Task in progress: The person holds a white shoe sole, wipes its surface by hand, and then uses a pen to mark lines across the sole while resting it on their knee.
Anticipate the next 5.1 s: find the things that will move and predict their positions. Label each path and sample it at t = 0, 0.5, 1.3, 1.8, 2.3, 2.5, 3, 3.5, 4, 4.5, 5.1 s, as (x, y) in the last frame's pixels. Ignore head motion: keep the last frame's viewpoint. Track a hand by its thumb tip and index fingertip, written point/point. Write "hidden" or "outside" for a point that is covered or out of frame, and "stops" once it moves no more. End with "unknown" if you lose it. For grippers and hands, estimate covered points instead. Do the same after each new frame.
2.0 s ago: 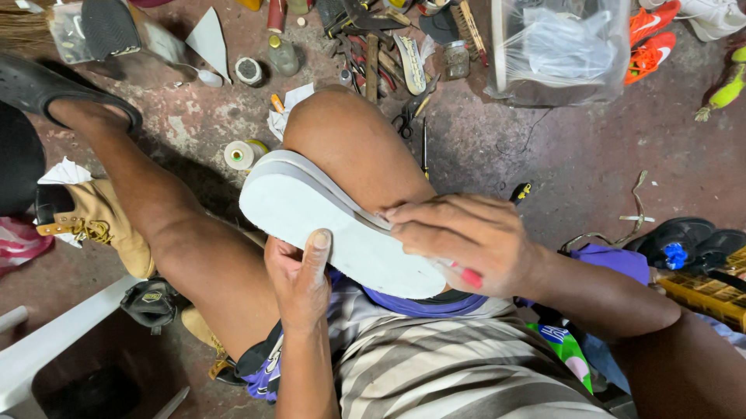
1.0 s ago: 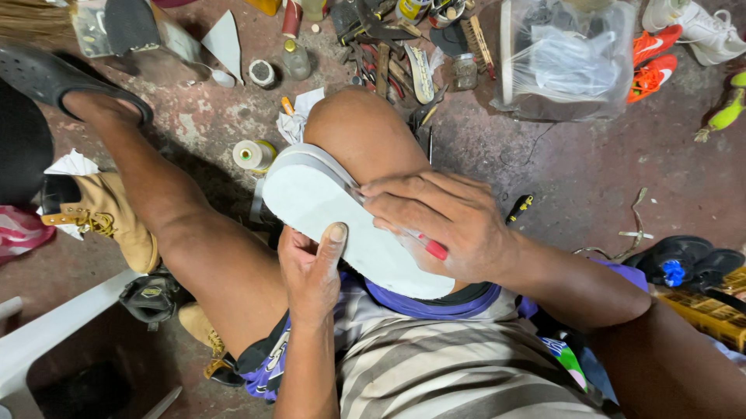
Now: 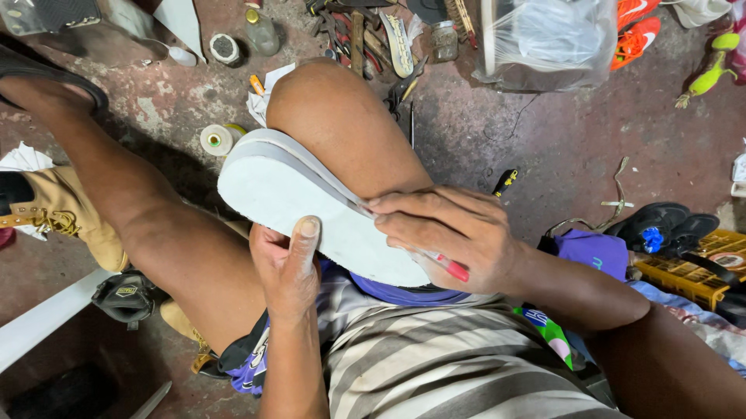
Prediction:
white shoe sole: (321, 216) (320, 218) (326, 219) (321, 218) (319, 217) (318, 217) (318, 215) (319, 214) (320, 216) (321, 212) (293, 241)
white shoe sole with yellow glue outline: (331, 182) (330, 182) (329, 179) (330, 182) (328, 182) (327, 181) (327, 180) (329, 179) (315, 169) (327, 174) (295, 195)
clear pen with red cap: (429, 255) (432, 255) (413, 229) (432, 254) (441, 236) (442, 244) (448, 261) (460, 254) (388, 229) (443, 253) hidden
left hand: (308, 223)/(301, 203) (309, 225)/(300, 202) (312, 225)/(303, 202) (311, 225)/(301, 199) (307, 225)/(297, 203) (305, 227)/(295, 203) (306, 226)/(295, 200) (306, 225)/(295, 198) (308, 221)/(300, 199) (306, 219)/(299, 194) (246, 253)/(241, 188)
right hand: (391, 242)/(386, 222) (403, 247)/(393, 227) (384, 225)/(368, 207) (402, 245)/(393, 227) (413, 233)/(402, 220) (413, 239)/(398, 225) (410, 252)/(401, 234) (430, 239)/(414, 223) (362, 217)/(343, 196) (419, 246)/(408, 225) (398, 235)/(331, 231)

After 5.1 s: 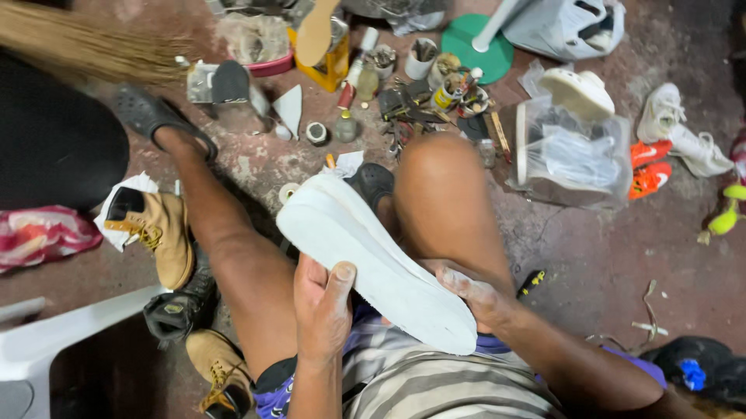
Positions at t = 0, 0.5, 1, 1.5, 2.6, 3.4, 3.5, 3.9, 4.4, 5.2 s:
white shoe sole: (371, 270) (339, 280) (325, 292) (318, 300) (313, 301) (310, 313) (309, 316) (317, 326) (316, 313) (341, 320)
white shoe sole with yellow glue outline: (380, 236) (372, 251) (370, 250) (369, 250) (354, 250) (343, 252) (343, 257) (336, 284) (331, 283) (321, 313)
left hand: (345, 265)/(340, 226) (344, 257)/(302, 220) (319, 286)/(285, 231) (301, 295)/(280, 225) (292, 304)/(300, 238) (286, 316)/(292, 243) (286, 319)/(284, 242) (302, 327)/(268, 247) (318, 308)/(262, 269) (229, 333)/(272, 250)
right hand: (455, 276)/(393, 276) (410, 270)/(379, 284) (415, 255)/(389, 271) (419, 249)/(398, 264) (410, 252)/(388, 267) (403, 259)/(373, 275) (401, 264)/(367, 278) (389, 312)/(352, 303) (390, 328)/(351, 309) (413, 315)/(380, 302)

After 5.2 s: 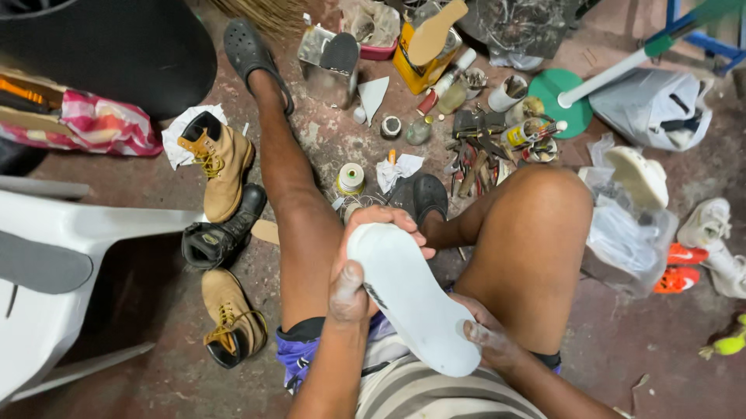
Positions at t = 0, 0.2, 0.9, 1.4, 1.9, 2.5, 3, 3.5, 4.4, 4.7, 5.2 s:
white shoe sole: (410, 300) (422, 294) (413, 284) (421, 297) (402, 301) (399, 311) (395, 275) (435, 240) (438, 228) (446, 222) (451, 221)
white shoe sole with yellow glue outline: (394, 287) (387, 293) (386, 294) (385, 281) (358, 281) (357, 304) (387, 247) hidden hidden hidden hidden
clear pen with red cap: hidden hidden hidden hidden hidden hidden (504, 253) (540, 199) (542, 217) (550, 206) (553, 196)
left hand: (350, 265)/(390, 211) (361, 261)/(402, 221) (343, 246)/(386, 216) (423, 316)/(401, 247) (386, 309)/(377, 248) (373, 323)/(364, 262) (320, 278)/(305, 220) (364, 251)/(360, 222) (365, 237)/(369, 227) (369, 235)/(372, 218) (382, 232)/(377, 209)
right hand: (468, 323)/(424, 304) (472, 315)/(423, 297) (458, 302)/(424, 290) (460, 307)/(430, 290) (448, 312)/(440, 304) (441, 322)/(443, 302) (479, 286)/(477, 265) (520, 212)/(508, 201) (514, 250)/(506, 196) (523, 222)/(514, 186) (526, 207)/(514, 185)

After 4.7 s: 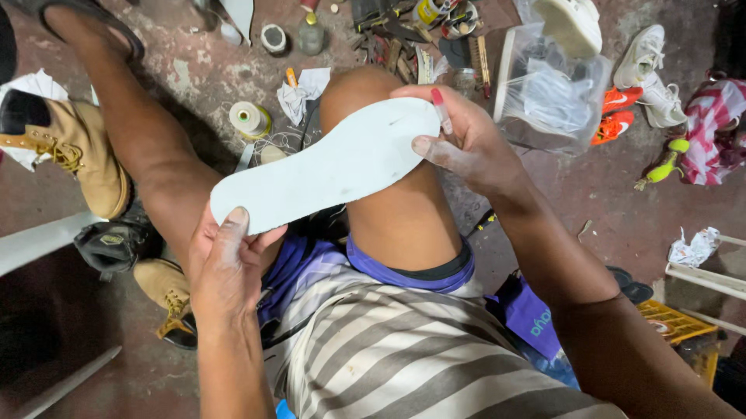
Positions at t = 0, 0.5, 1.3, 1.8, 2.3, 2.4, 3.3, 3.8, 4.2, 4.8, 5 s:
white shoe sole: (326, 168) (330, 166) (316, 125) (344, 98) (372, 159) (403, 192) (433, 188) (382, 207) (311, 215) (321, 197) (320, 195)
white shoe sole with yellow glue outline: hidden hidden (333, 170) (350, 154) (365, 170) (368, 174) (396, 202) (375, 208) (358, 213) (361, 195) (359, 194)
clear pen with red cap: (443, 114) (444, 99) (426, 119) (434, 84) (454, 112) (486, 140) (507, 153) (447, 177) (439, 132) (453, 188) (442, 170)
left hand: (236, 212)/(238, 184) (247, 207)/(236, 174) (225, 189)/(217, 158) (262, 170)/(264, 142) (336, 265)/(319, 199) (361, 306)/(340, 225) (371, 313)/(351, 262) (367, 284)/(348, 232) (319, 227)/(329, 200) (329, 200)/(334, 188) (330, 199)/(334, 191)
right hand: (413, 146)/(398, 95) (414, 125)/(399, 94) (386, 135)/(386, 130) (371, 109)/(371, 104) (406, 162)/(390, 117) (440, 196)/(421, 126) (459, 210)/(437, 133) (405, 233)/(380, 173) (404, 142)/(389, 170) (405, 189)/(411, 174) (395, 175)/(400, 162)

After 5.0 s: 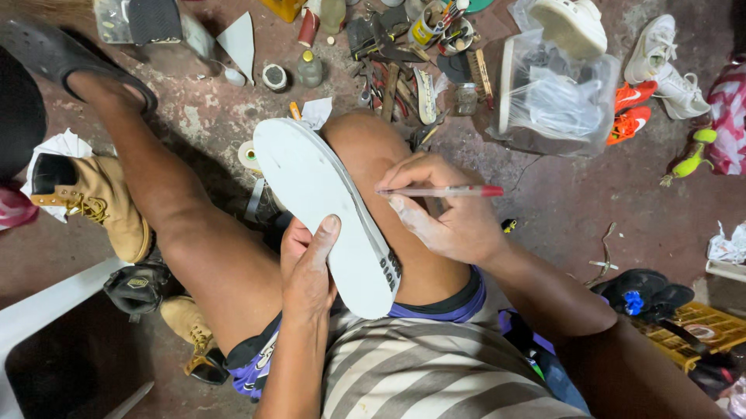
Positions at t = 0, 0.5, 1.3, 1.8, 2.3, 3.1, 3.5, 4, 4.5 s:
white shoe sole: (324, 215) (329, 216) (331, 211) (333, 210) (329, 207) (336, 208) stops
white shoe sole with yellow glue outline: (362, 212) (369, 214) (383, 235) (378, 224) (374, 213) (385, 228) hidden hidden hidden
clear pen with red cap: (441, 191) (411, 175) (419, 207) (425, 250) (450, 221) (403, 168) (402, 194) (404, 200) (413, 220)
left hand: (334, 221)/(338, 210) (339, 222)/(341, 207) (344, 218)/(344, 206) (348, 215)/(345, 204) (343, 213)/(347, 201) (345, 212)/(346, 199) stops
right hand: (393, 198)/(396, 185) (368, 184)/(369, 172) (378, 204)/(380, 189) (393, 238)/(390, 222) (401, 219)/(402, 208) (367, 172)/(368, 155) (381, 184)/(384, 169) (384, 198)/(386, 178) (387, 214)/(387, 199)

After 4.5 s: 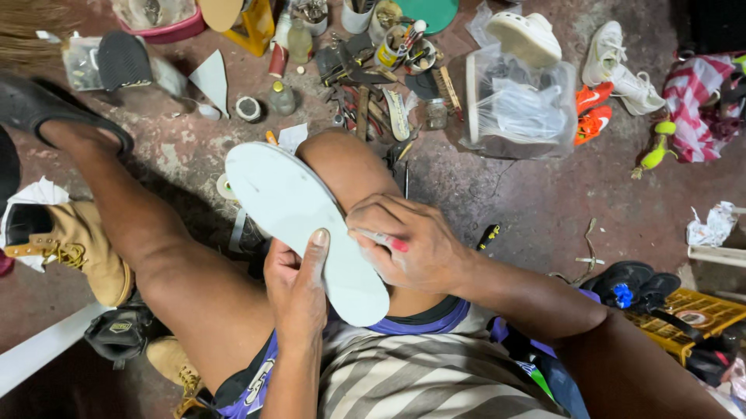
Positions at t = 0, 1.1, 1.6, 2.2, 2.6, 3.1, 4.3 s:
white shoe sole: (308, 230) (312, 232) (307, 236) (303, 249) (306, 247) (292, 246) (301, 235)
white shoe sole with yellow glue outline: hidden hidden (350, 231) (343, 239) (348, 240) (335, 237) hidden
clear pen with red cap: (379, 239) (365, 200) (432, 221) (409, 200) (399, 233) (395, 205) (380, 246)
left hand: (319, 233)/(318, 223) (326, 235)/(323, 223) (314, 241)/(321, 227) (304, 255)/(315, 229) (313, 253)/(316, 225) (305, 252)/(306, 232) (320, 245)/(315, 233)
right hand: (354, 235)/(351, 222) (338, 205)/(336, 191) (389, 247)/(383, 236) (398, 210)/(373, 222) (359, 243)/(358, 235) (377, 222)/(366, 227) (347, 247)/(341, 233)

